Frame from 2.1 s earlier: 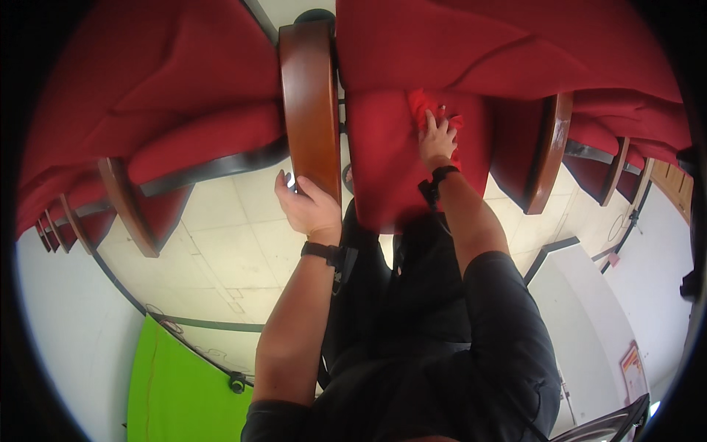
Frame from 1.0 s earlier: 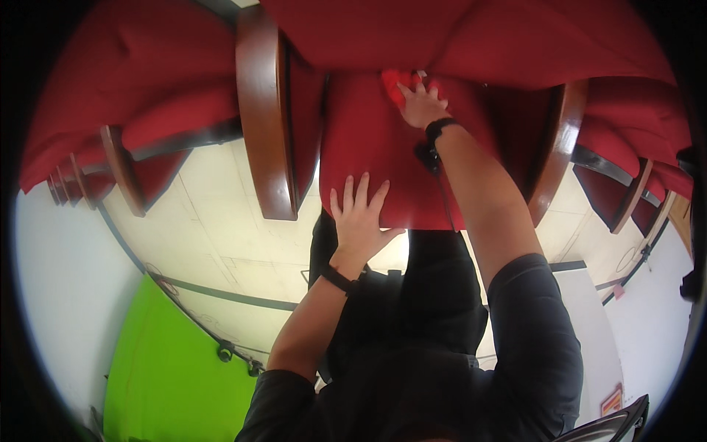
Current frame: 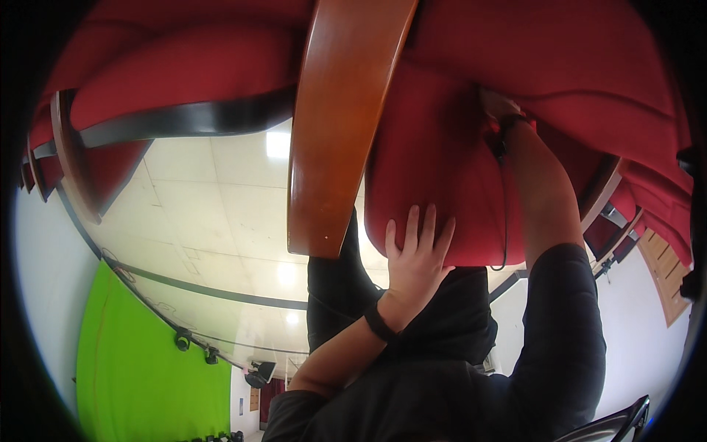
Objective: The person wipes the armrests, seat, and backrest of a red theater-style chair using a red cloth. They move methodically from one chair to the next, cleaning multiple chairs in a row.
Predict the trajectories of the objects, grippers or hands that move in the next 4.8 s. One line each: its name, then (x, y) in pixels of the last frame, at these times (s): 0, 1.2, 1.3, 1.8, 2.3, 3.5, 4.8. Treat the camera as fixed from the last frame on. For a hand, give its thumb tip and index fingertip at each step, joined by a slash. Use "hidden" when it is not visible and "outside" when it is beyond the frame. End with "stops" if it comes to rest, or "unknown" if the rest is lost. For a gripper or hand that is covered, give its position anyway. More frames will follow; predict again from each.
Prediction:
red cloth: (510, 115) (424, 95) (490, 120) (435, 116) (515, 141) (438, 191) (523, 161)
red folding seat cushion: (444, 168) (453, 174) (455, 172) (455, 175) (459, 174) (464, 171) (465, 178)
left hand: (449, 267)/(453, 222) (445, 261)/(441, 219) (444, 260)/(440, 218) (443, 260)/(439, 217) (446, 258)/(439, 216) (420, 240)/(360, 187) (414, 232)/(359, 180)
right hand: (473, 94)/(477, 81) (428, 101)/(428, 83) (478, 112)/(476, 95) (421, 132)/(418, 131) (509, 139)/(513, 128) (461, 212)/(446, 192) (516, 170)/(520, 162)

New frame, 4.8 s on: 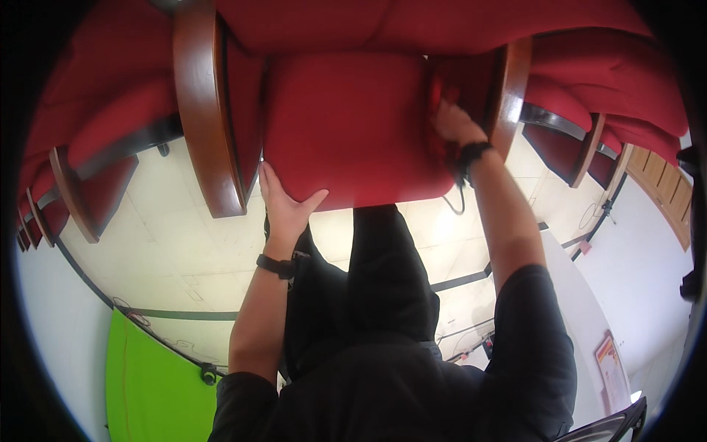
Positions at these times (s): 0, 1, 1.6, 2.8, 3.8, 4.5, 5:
red cloth: (441, 105) (438, 146) (451, 90) (245, 190) (270, 99) (254, 169) (287, 172)
red folding seat cushion: (356, 130) (350, 129) (346, 99) (344, 116) (357, 131) (353, 131) (340, 123)
left hand: (323, 190)/(264, 160) (296, 161)/(294, 146) (275, 111)/(285, 81) (243, 208)/(228, 185) (262, 123)/(269, 98) (265, 183)/(253, 161) (277, 151)/(281, 142)
right hand: (434, 116)/(440, 108) (422, 167)/(436, 154) (426, 118)/(441, 91) (356, 143)/(371, 124) (346, 212)/(352, 183) (351, 201)/(358, 168) (360, 163)/(369, 136)

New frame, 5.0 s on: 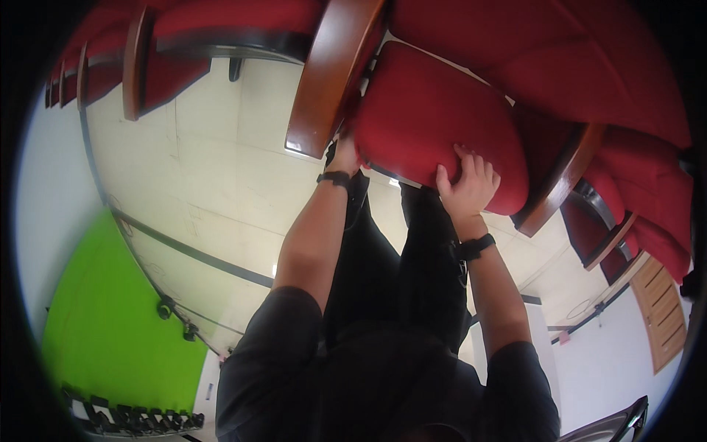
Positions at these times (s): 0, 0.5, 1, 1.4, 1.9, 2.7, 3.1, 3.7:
red cloth: (356, 146) (364, 117) (425, 79) (425, 46) (523, 139) (518, 100) (557, 115) hidden
red folding seat cushion: (436, 124) (434, 122) (474, 94) (501, 90) (516, 103) stops
left hand: (357, 122)/(361, 117) (364, 126)/(371, 121) (441, 107)/(424, 77) (441, 74)/(423, 45) (521, 162)/(540, 146) (535, 113)/(536, 96) (549, 137)/(553, 111) unknown
right hand: (440, 165)/(457, 146) (458, 150)/(471, 133) (496, 73)/(495, 78) (512, 68)/(506, 60) (545, 189)/(552, 185) (536, 181)/(545, 178) (533, 176)/(543, 174) (621, 243)/(599, 215)

